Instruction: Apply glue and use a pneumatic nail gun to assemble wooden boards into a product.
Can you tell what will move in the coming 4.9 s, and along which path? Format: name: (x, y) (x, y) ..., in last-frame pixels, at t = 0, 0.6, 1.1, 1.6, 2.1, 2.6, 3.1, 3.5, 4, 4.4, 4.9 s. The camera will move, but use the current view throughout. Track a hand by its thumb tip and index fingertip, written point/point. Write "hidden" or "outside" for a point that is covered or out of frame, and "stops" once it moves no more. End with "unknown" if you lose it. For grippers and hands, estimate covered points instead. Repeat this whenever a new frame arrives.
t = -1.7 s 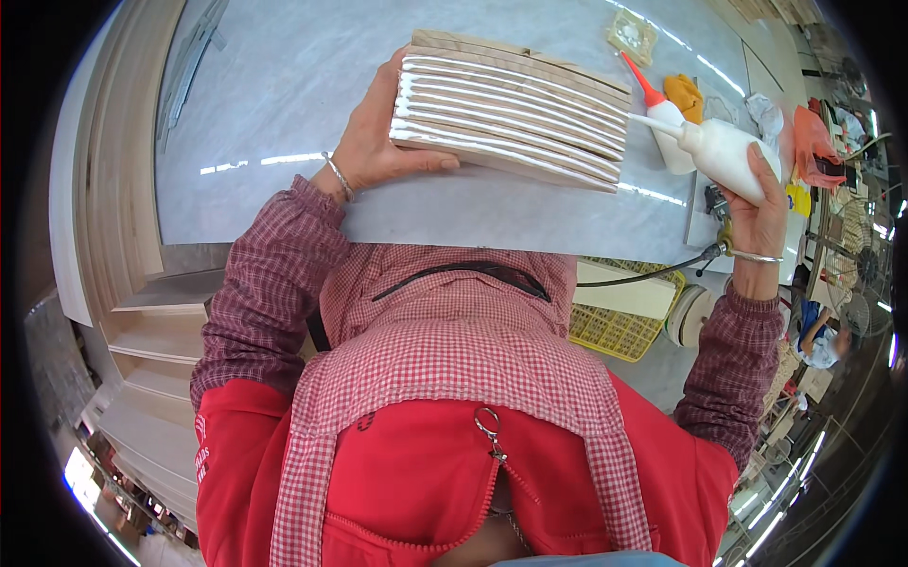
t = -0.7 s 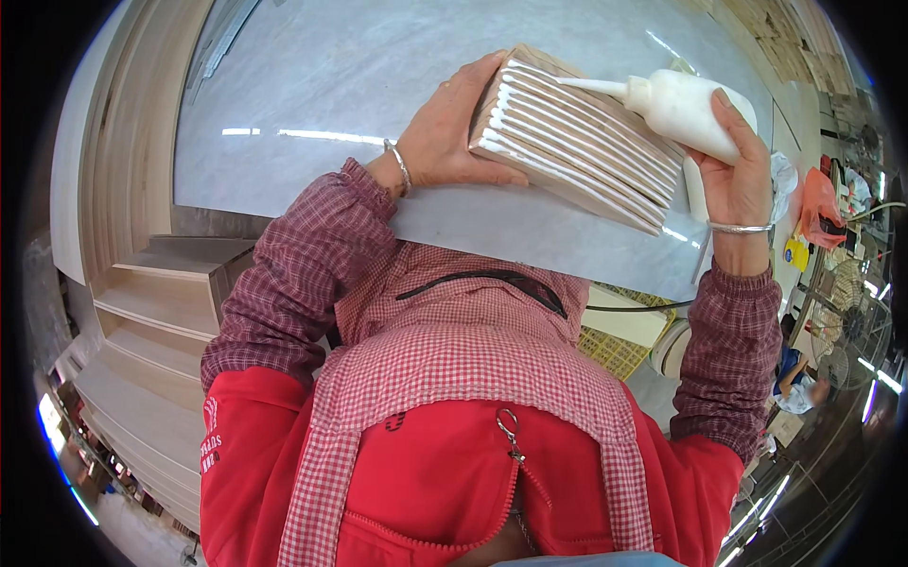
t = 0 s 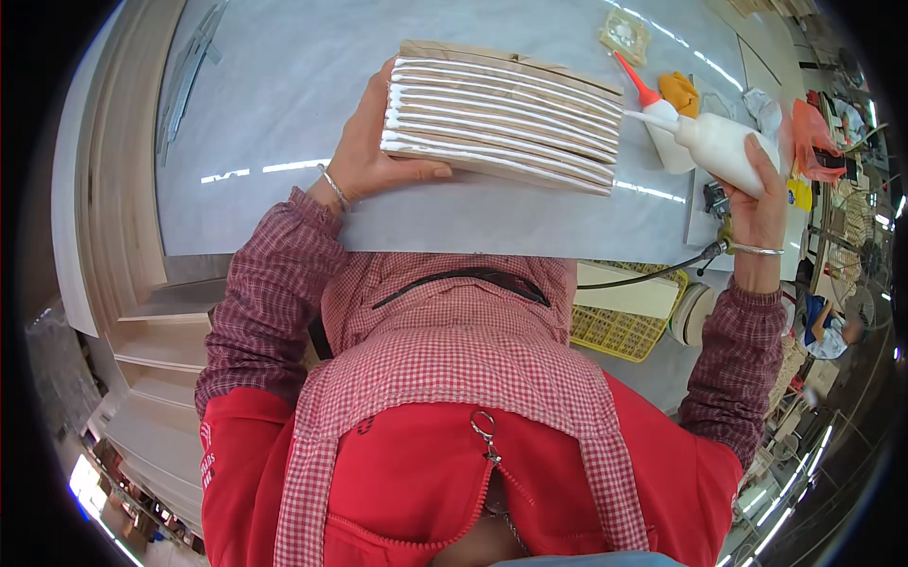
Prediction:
stack of small wooden boards: (504, 118) (544, 133) (525, 126) (506, 121) (522, 122) (518, 124) (514, 127) (505, 124) (470, 63) outside outside
glue bottle with white nozzle: (724, 149) (640, 44) (675, 84) (719, 140) (687, 89) (648, 52) (698, 111) (719, 145) (718, 169) (721, 175) (723, 195)
left hand: (446, 179)/(414, 61) (482, 192)/(447, 53) (467, 189)/(432, 57) (449, 185)/(417, 64) (462, 186)/(427, 57) unknown
right hand: (751, 143)/(739, 132) (686, 24)/(658, 14) (712, 72)/(691, 62) (748, 137)/(737, 126) (729, 81)/(705, 69) (687, 34)/(661, 21) (729, 102)/(711, 93) (744, 139)/(730, 129) (747, 167)/(729, 154) (751, 172)/(729, 161) (753, 193)/(732, 180)

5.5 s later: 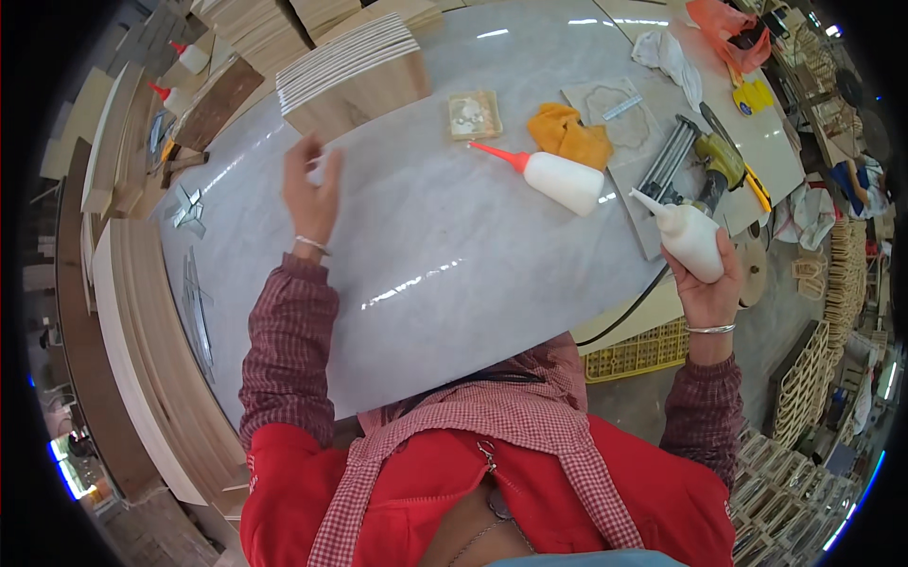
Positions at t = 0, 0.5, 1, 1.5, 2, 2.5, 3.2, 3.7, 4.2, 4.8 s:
glue bottle with white nozzle: (690, 240) (702, 259) (661, 266) (641, 262) (659, 277) (696, 260) (572, 110) (569, 125) stops
glue bottle with red nozzle: (560, 180) (560, 180) (560, 180) (560, 180) (560, 180) (560, 180) (560, 180) (560, 180) (585, 172) (592, 186)
orange cloth: (569, 135) (580, 131) (679, 213) (600, 169) (570, 166) (605, 285) (574, 250) (539, 226) (498, 155) (448, 165)
left hand: (347, 150)/(320, 134) (570, 125)/(563, 108) (635, 201)/(633, 184) (580, 161)/(585, 150) (557, 178)/(551, 165) (594, 298)/(604, 281) (577, 273)/(581, 260) (540, 249)/(543, 232) (503, 163)/(505, 148) (445, 171)/(445, 155)
right hand: (720, 233)/(697, 218) (727, 255)/(704, 238) (680, 248)/(652, 236) (662, 256)/(631, 248) (682, 274)/(653, 263) (721, 255)/(700, 238) (590, 83)/(582, 96) (573, 126)/(585, 96) (582, 184)/(580, 146) (581, 192)/(580, 156)

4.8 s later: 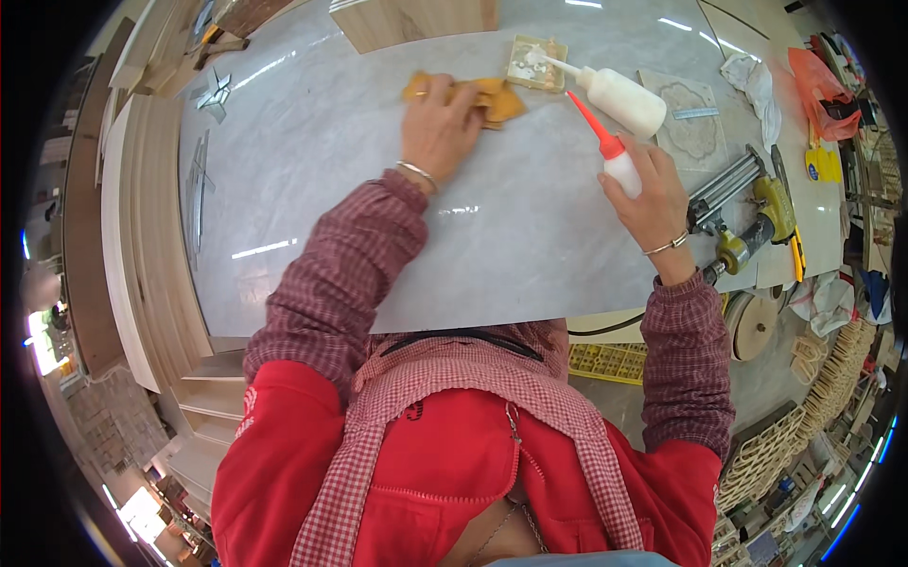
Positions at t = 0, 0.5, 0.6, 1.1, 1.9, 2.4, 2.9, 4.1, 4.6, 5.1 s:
glue bottle with red nozzle: (621, 170) (578, 200) (579, 202) (611, 135) (614, 132) (622, 124) stops
orange cloth: (471, 98) (533, 115) (526, 118) (491, 116) (541, 137) (489, 78) (560, 119) (542, 102) stops
long wooden board: (121, 244) (121, 244) (121, 244) (121, 244) (121, 244) (121, 244) (121, 244) (132, 224) (140, 231) (103, 250)
left hand: (470, 105)/(475, 88) (531, 97)/(538, 98) (519, 94)/(526, 98) (475, 118)/(481, 112) (551, 178)/(568, 153) (495, 99)/(500, 76) (560, 135)/(573, 114) (139, 359)/(137, 362) (140, 354)/(145, 358) (112, 360)/(111, 345)
right hand: (608, 173)/(620, 134) (567, 192)/(571, 145) (563, 198)/(566, 150) (601, 148)/(597, 106) (595, 132)/(593, 95) (651, 244)/(665, 217) (629, 251)/(640, 226) (433, 222)/(454, 243) (192, 308)/(192, 293) (111, 259)/(116, 256)

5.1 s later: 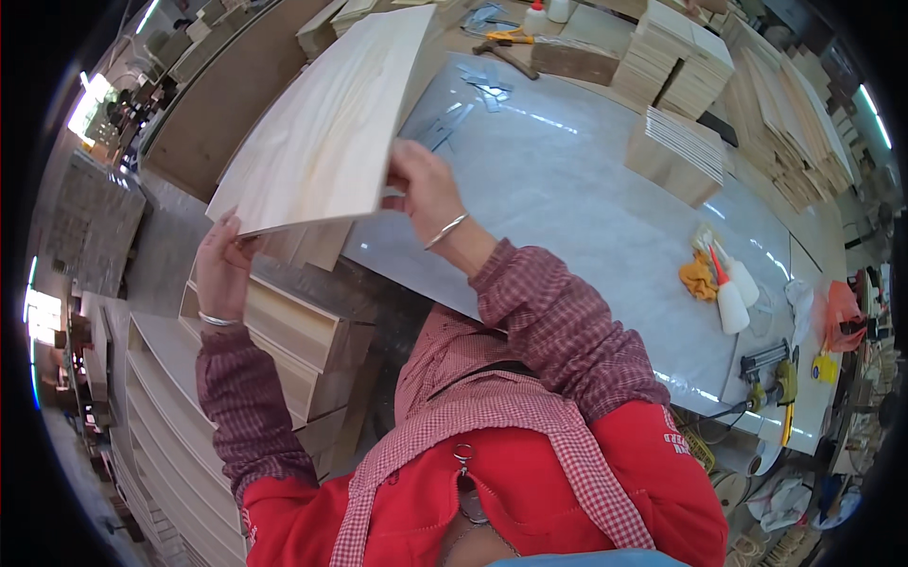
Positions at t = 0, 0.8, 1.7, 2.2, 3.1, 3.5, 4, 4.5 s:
stack of small wooden boards: (677, 156) (677, 156) (674, 164) (682, 169) (708, 176) stops
long wooden board: (329, 125) (568, 170) (586, 157) (586, 157) (586, 157) (586, 157) (556, 183) (555, 187)
small wooden board: hidden hidden hidden hidden (697, 198) (704, 197) (671, 281) (649, 356)
left hand: (234, 222)/(242, 208) (481, 274)/(476, 254) (623, 168)/(630, 109) (635, 173)/(637, 119) (665, 186)/(652, 164) (665, 184)/(650, 177) (516, 220)/(504, 208) (495, 229)/(491, 227)
right hand: (392, 150)/(376, 150) (603, 261)/(600, 250) (699, 216)/(714, 176) (704, 216)/(709, 174) (725, 225)/(725, 233) (730, 226)/(730, 233) (705, 323)/(706, 319) (679, 391)/(680, 386)

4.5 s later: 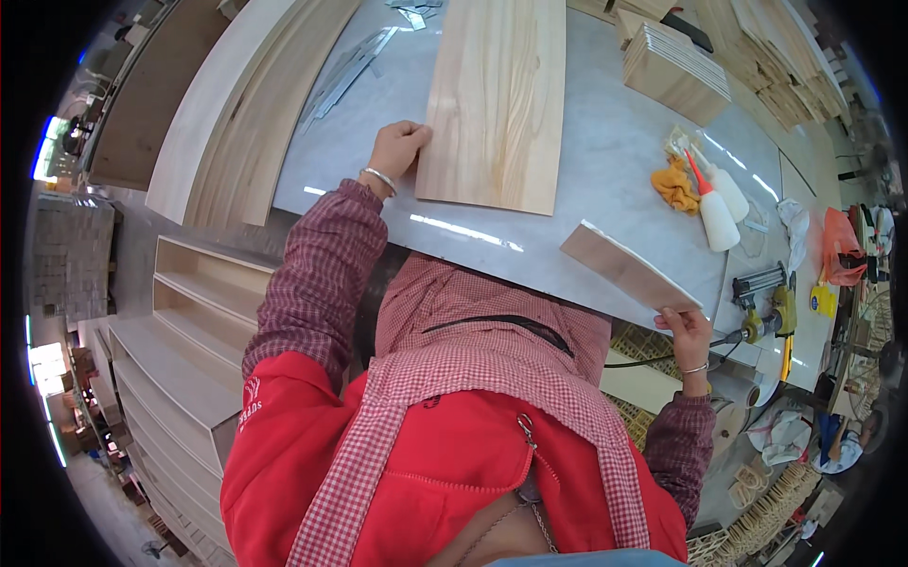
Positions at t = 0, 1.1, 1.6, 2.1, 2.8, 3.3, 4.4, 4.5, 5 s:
long wooden board: (498, 88) (527, 105) (529, 114) (529, 120) (535, 129) (529, 131) (531, 122) stops
small wooden board: (629, 271) (530, 189) (519, 193) (521, 197) (531, 202) stops
left hand: (428, 134)/(426, 134) (440, 90)/(449, 93) (446, 96)/(452, 97) (450, 101)/(455, 104) (465, 191)/(460, 159) (461, 195)/(459, 166) (453, 187)/(454, 161) stops
right hand: (668, 313)/(669, 307) (592, 209)/(587, 199) (589, 210)/(584, 200) (588, 212)/(585, 203) (621, 204)/(624, 183) (620, 206)/(624, 189) stops

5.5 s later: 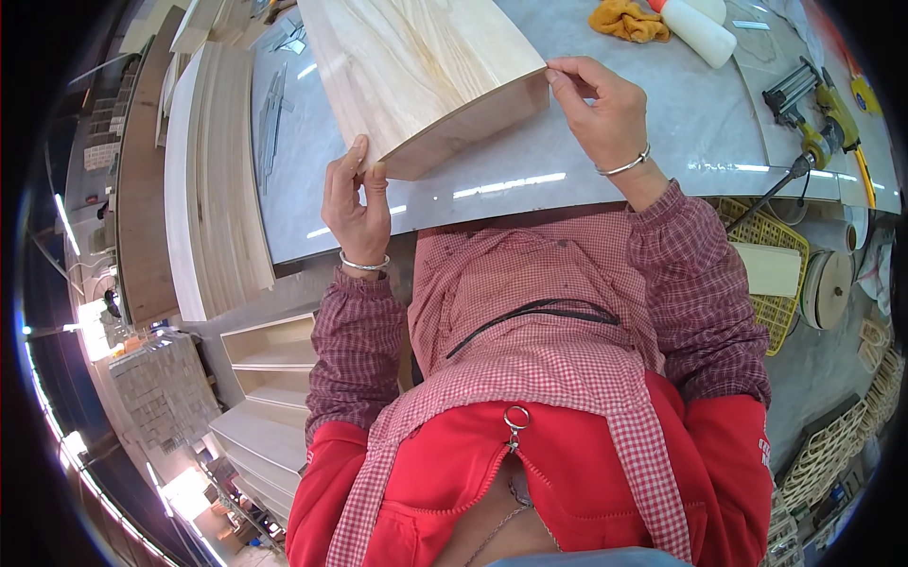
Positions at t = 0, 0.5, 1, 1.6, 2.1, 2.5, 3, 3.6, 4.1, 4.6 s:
long wooden board: (418, 62) (415, 67) (418, 62) (420, 60) (415, 51) (411, 45) (418, 25) (412, 63) (427, 66) (436, 73)
small wooden board: (465, 126) (459, 129) (481, 116) (486, 112) (495, 108) stops
yellow pneumatic nail gun: (819, 116) (819, 116) (819, 116) (819, 116) (819, 116) (819, 116) (819, 116) (790, 78) (797, 148) (403, 249)
left hand: (379, 164)/(364, 142) (386, 166)/(368, 143) (451, 122)/(440, 83) (445, 123)/(440, 87) (438, 128)/(436, 89) (429, 126)/(431, 91) (423, 133)/(425, 96) (424, 138)/(420, 98) (455, 114)/(448, 81) (474, 115)/(460, 83)
right hand: (557, 77)/(553, 67) (552, 76)/(545, 58) (542, 77)/(522, 56) (552, 78)/(533, 52) (537, 79)/(519, 60) (531, 80)/(513, 65) unknown

